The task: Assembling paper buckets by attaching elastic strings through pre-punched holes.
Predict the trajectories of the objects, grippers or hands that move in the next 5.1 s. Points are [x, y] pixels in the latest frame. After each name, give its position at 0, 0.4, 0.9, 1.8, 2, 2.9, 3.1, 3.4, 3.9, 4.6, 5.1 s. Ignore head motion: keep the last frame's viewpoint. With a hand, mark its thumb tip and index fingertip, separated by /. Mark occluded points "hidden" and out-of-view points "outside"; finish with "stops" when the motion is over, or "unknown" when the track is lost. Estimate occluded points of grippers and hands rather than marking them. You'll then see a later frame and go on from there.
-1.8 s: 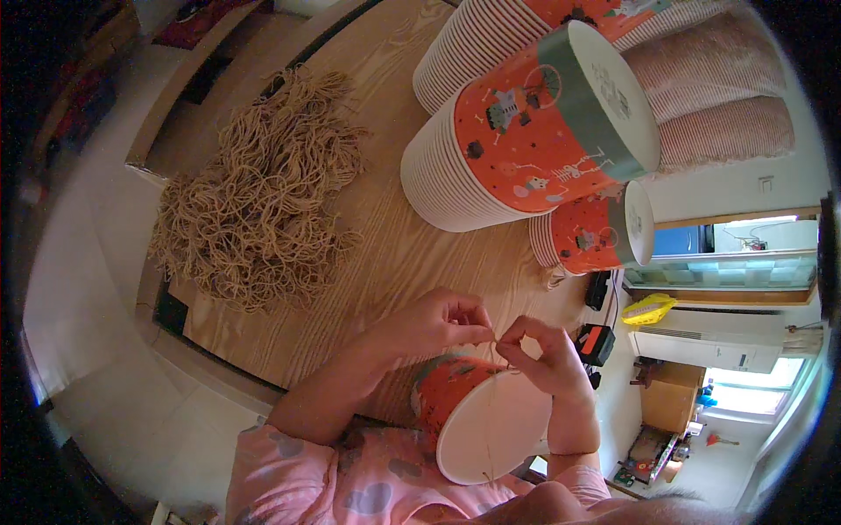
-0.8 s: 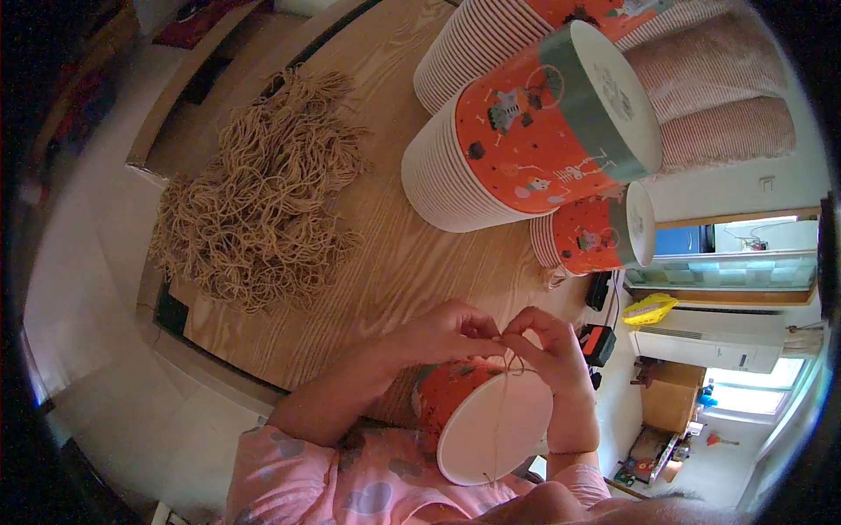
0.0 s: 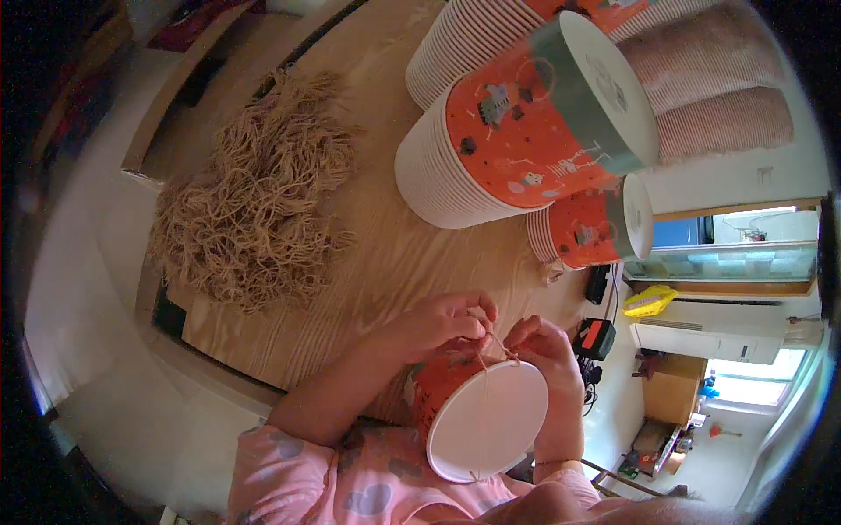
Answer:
tan elastic string: [486, 374] [470, 380] [470, 378] [471, 378] [471, 377] [463, 387] [458, 386] [457, 387] [453, 392] stops
left hand: [483, 333]/[491, 325] [491, 342]/[487, 336] [490, 338]/[490, 334] [488, 346]/[482, 341] [484, 345]/[479, 339] [487, 354]/[486, 347] [487, 354]/[488, 346] [490, 356]/[490, 347] [486, 360]/[485, 353] [484, 365]/[483, 357] [482, 366]/[483, 359]
right hand: [513, 352]/[516, 344] [510, 372]/[510, 369] [488, 355]/[498, 348] [496, 355]/[504, 350] [508, 369]/[514, 362] [499, 365]/[508, 358] [501, 363]/[508, 356] [504, 361]/[512, 351] [508, 375]/[510, 366] [513, 375]/[508, 368] [504, 373]/[503, 370]

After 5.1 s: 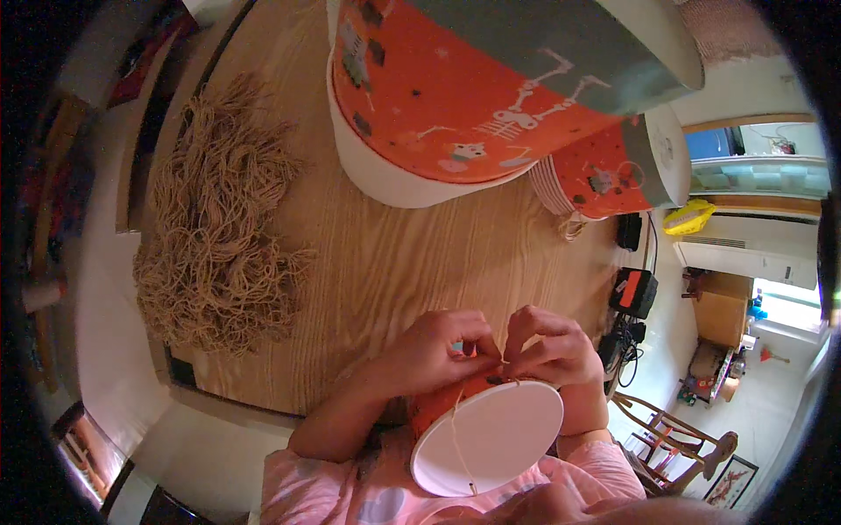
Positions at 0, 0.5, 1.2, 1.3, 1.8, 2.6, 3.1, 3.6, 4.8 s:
orange paper bucket with green band: [484, 430] [483, 430] [471, 411] [472, 402] [479, 378] [535, 384] [564, 386] [596, 422] [540, 326]
tan elastic string: [455, 408] [460, 400] [393, 396] [390, 388] [454, 376] [563, 345] hidden hidden [546, 351]
left hand: [491, 365]/[491, 355] [492, 353]/[486, 346] [417, 363]/[426, 364] [408, 364]/[421, 360] [448, 383]/[422, 370] [457, 339]/[468, 322] [507, 316]/[523, 287] [489, 370]/[534, 353] [478, 347]/[490, 332]
right hand: [514, 376]/[512, 372] [517, 380]/[511, 373] [555, 372]/[551, 368] [549, 366]/[542, 359] [523, 348]/[507, 337] [603, 379]/[626, 341] [629, 427]/[656, 409] [637, 419]/[651, 413] [604, 364]/[615, 361]

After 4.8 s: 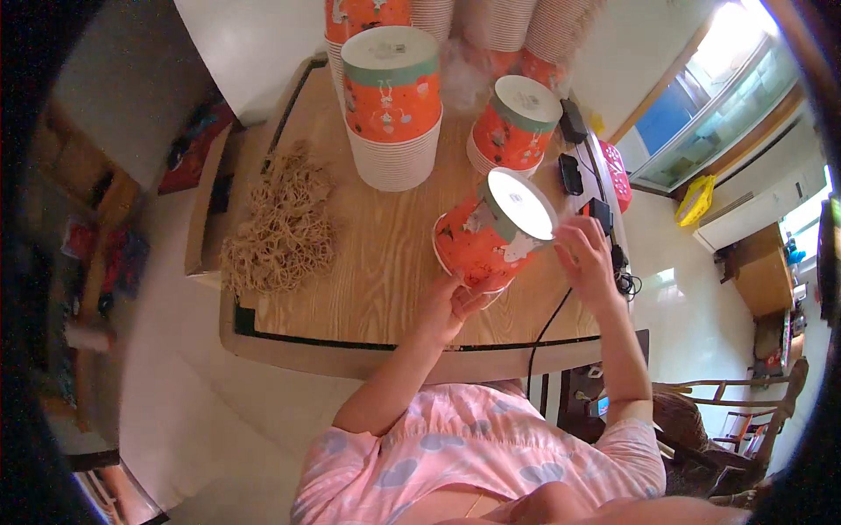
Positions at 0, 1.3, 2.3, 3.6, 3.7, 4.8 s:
orange paper bucket with green band: [491, 236] [488, 241] [550, 94] [524, 128] [523, 129] [519, 133]
tan elastic string: [506, 257] [504, 263] hidden [524, 167] [523, 168] [505, 182]
left hand: [457, 271]/[469, 267] [495, 297]/[499, 293] [492, 206]/[494, 185] [498, 183]/[493, 180] [498, 183]/[493, 181] [492, 192]/[487, 189]
right hand: [558, 252]/[557, 239] [534, 265]/[552, 220] [588, 102]/[599, 93] [557, 133]/[565, 121] stops

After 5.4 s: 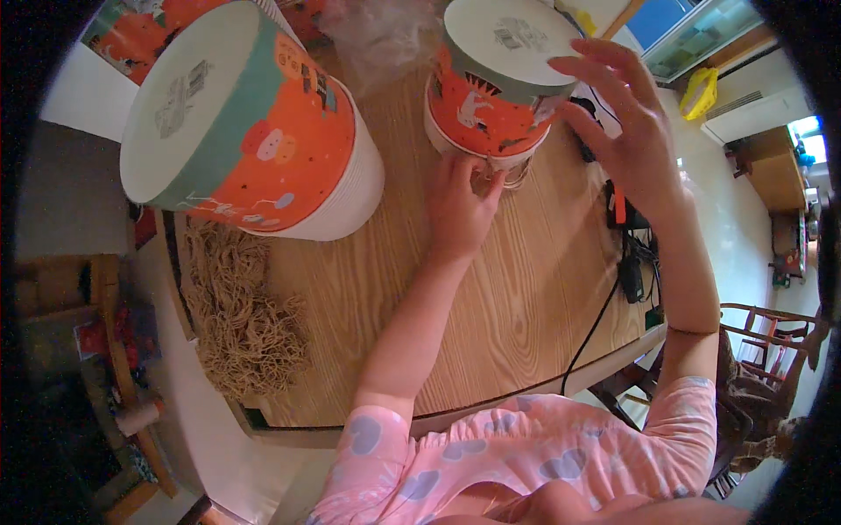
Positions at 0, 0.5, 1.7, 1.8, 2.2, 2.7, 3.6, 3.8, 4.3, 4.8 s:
orange paper bucket with green band: [499, 81] [493, 89] [502, 78] [502, 78] [502, 78] [502, 78] [502, 78] [502, 78] [499, 78] [518, 78]
left hand: [496, 174]/[481, 170] [481, 178]/[474, 175] [481, 261]/[477, 243] [481, 261]/[476, 244] [481, 262]/[480, 249] [477, 263]/[476, 244] [487, 269]/[487, 257] [492, 272]/[491, 261] [483, 201]/[482, 177] [501, 192]/[511, 160]
right hand: [568, 106]/[561, 65] [534, 106]/[523, 78] [503, 186]/[503, 160] [503, 187]/[501, 160] [501, 185]/[499, 163] [509, 177]/[519, 162] [508, 160]/[504, 147] [540, 157]/[536, 145] [526, 95]/[499, 54] [556, 158]/[577, 141]

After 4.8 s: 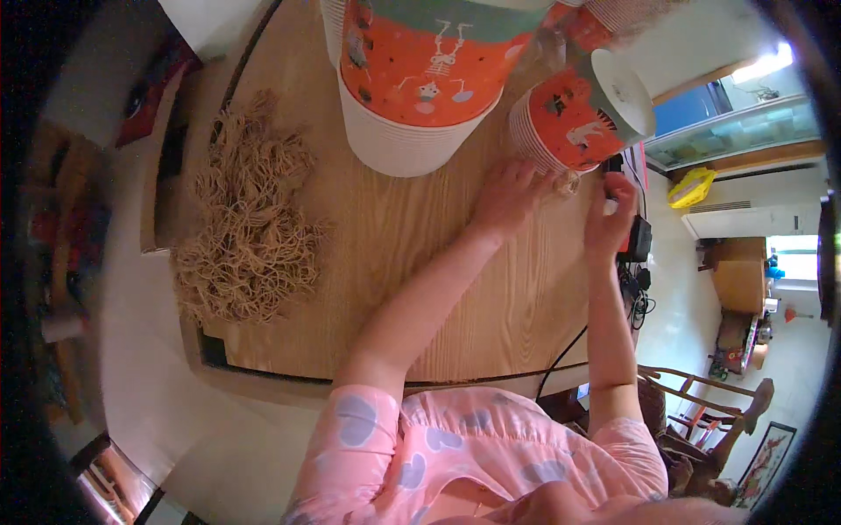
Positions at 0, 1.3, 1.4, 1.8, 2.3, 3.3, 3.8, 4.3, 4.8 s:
orange paper bucket with green band: [589, 113] [576, 105] [578, 106] [576, 105] [585, 99] [585, 99] [584, 92] [577, 93] [600, 105]
short stack of orange paper buckets: [539, 144] [538, 142] [539, 142] [539, 142] [541, 139] [541, 139] [540, 130] stops
left hand: [535, 195]/[552, 172] [555, 159]/[519, 108] [554, 157]/[519, 106] [548, 153]/[527, 108] [523, 206]/[517, 167] [528, 207]/[515, 171] [546, 149]/[525, 84] [538, 145]/[526, 83] [517, 263]/[521, 227]
right hand: [593, 181]/[614, 173] [614, 103]/[611, 79] [617, 104]/[612, 80] [616, 105]/[610, 80] [561, 181]/[554, 171] [568, 150]/[596, 141] [609, 135]/[643, 116] [606, 94]/[611, 66] [597, 76]/[610, 41]

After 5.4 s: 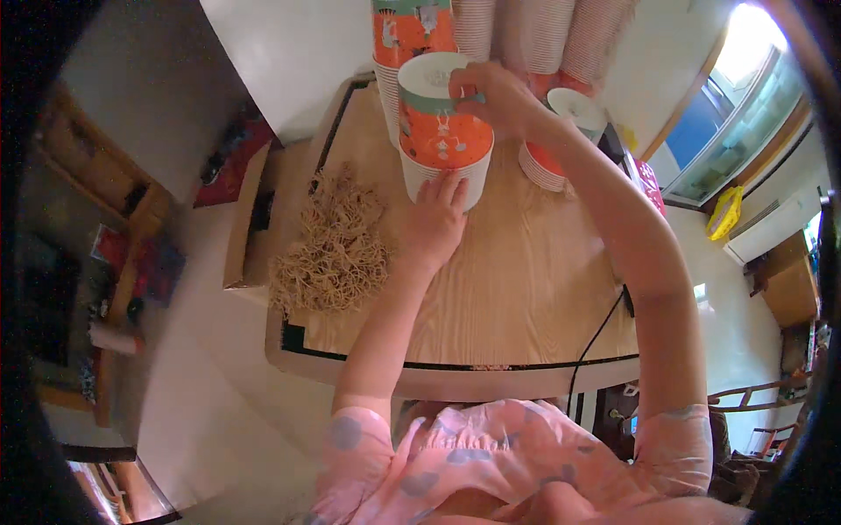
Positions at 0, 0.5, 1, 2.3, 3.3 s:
orange paper bucket with green band: [443, 112] [442, 105] [571, 149] [539, 300] [525, 302]
left hand: [463, 215]/[463, 180] [460, 203]/[460, 179] [448, 346]/[462, 355] [396, 331]/[396, 328] [383, 229]/[382, 229]
right hand: [459, 104]/[460, 92] [452, 96]/[453, 83] [667, 182]/[659, 160] [587, 296]/[584, 268] [581, 299]/[585, 278]

